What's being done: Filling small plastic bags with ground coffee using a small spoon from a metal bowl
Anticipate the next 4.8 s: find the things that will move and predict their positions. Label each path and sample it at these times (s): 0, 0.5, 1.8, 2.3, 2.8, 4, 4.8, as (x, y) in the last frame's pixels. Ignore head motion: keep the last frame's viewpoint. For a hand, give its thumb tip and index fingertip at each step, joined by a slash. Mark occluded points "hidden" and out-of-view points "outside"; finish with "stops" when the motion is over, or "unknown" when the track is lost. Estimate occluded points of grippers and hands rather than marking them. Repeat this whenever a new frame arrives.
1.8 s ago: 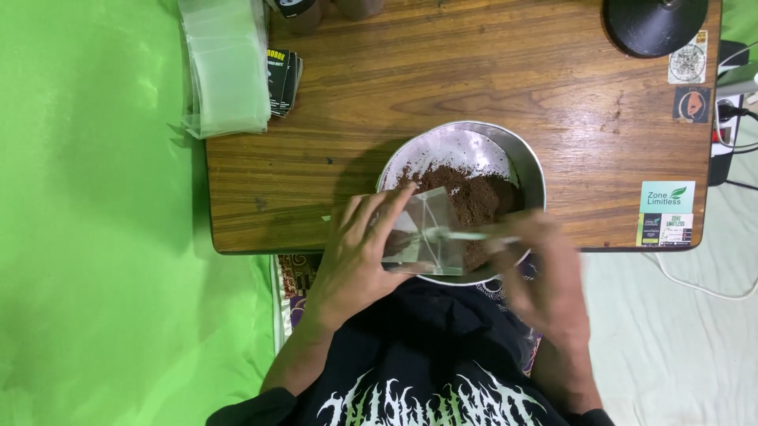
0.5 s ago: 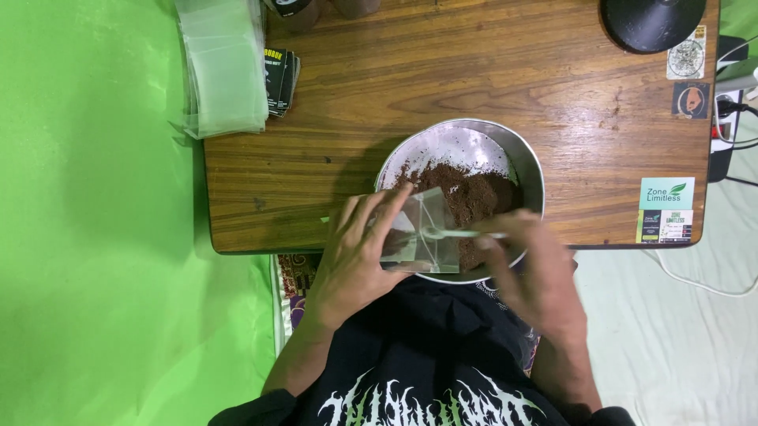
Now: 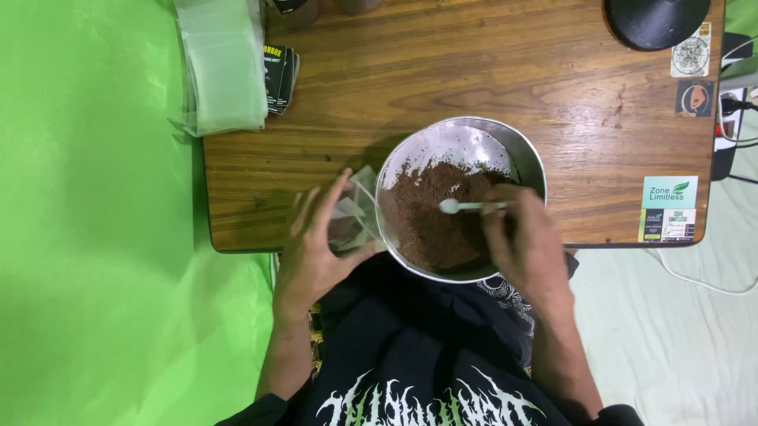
small white plastic spoon: (474, 206) (515, 203) (520, 207) (510, 217) (468, 210) (459, 214) (504, 228)
small clear plastic bag: (355, 217) (379, 224) (389, 223) (397, 227) (351, 221) (350, 219) (408, 229)
left hand: (385, 242)/(350, 172) (398, 251)/(364, 175) (405, 253)/(374, 178) (417, 261)/(384, 183) (384, 250)/(342, 178) (380, 246)/(343, 173) (426, 266)/(399, 183)
right hand: (481, 207)/(492, 203) (542, 200)/(553, 183) (549, 205)/(552, 194) (543, 220)/(557, 210) (482, 213)/(486, 197) (470, 213)/(475, 214) (539, 224)/(553, 225)

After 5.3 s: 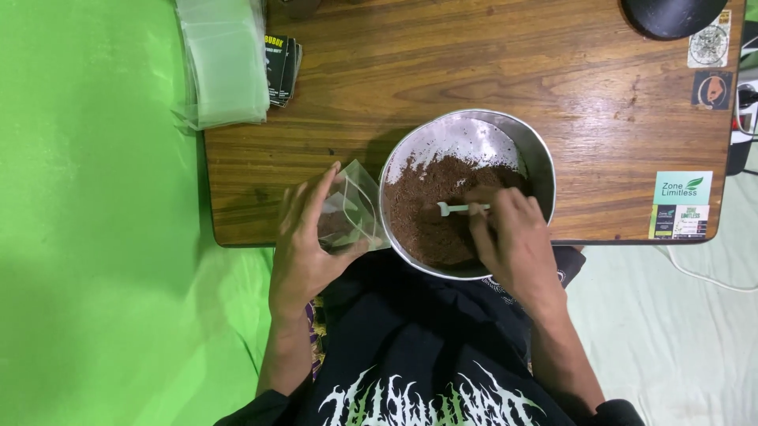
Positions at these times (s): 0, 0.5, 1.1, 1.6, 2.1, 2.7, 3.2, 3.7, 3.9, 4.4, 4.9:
small white plastic spoon: (464, 208) (532, 213) (457, 207) (533, 200) (515, 222) (483, 202) (455, 238) (456, 216) (485, 202) (455, 234) (451, 216)
small clear plastic bag: (349, 211) (408, 225) (355, 217) (390, 220) (408, 225) (354, 216) (420, 234) (357, 214) (354, 211) (425, 233) (355, 208)
left hand: (379, 237)/(339, 166) (420, 253)/(395, 176) (391, 242)/(352, 171) (407, 250)/(375, 173) (426, 258)/(393, 177) (386, 248)/(346, 173) (436, 270)/(413, 183) (388, 238)/(347, 166) (385, 238)/(344, 167) (433, 262)/(419, 181) (387, 237)/(343, 168)
right hand: (475, 203)/(481, 209) (559, 210)/(580, 199) (474, 205)/(476, 200) (563, 194)/(577, 183) (552, 220)/(574, 214) (501, 204)/(510, 184) (486, 239)/(496, 233) (463, 210)/(469, 209) (503, 204)/(502, 190) (487, 231)/(492, 225) (465, 218)/(467, 207)

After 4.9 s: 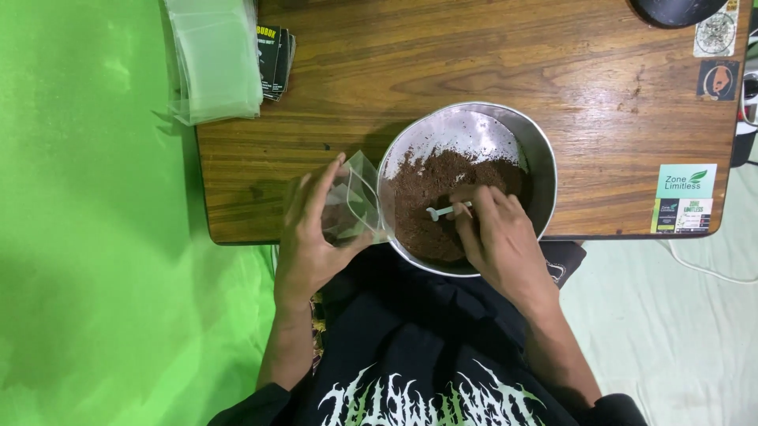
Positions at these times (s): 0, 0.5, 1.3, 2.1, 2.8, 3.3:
small white plastic spoon: (449, 209) (524, 204) (453, 202) (485, 211) (479, 197) (466, 229)
small clear plastic bag: (352, 202) (400, 218) (345, 205) (415, 221) (339, 209) (419, 229)
left hand: (385, 231)/(339, 161) (418, 253)/(383, 170) (382, 232)/(335, 159) (433, 261)/(404, 175) (376, 236)/(327, 165) (437, 261)/(406, 177)
right hand: (463, 211)/(465, 200) (554, 201)/(577, 194) (465, 199)/(469, 197) (515, 210)/(535, 211) (504, 192)/(508, 181) (506, 231)/(522, 227)

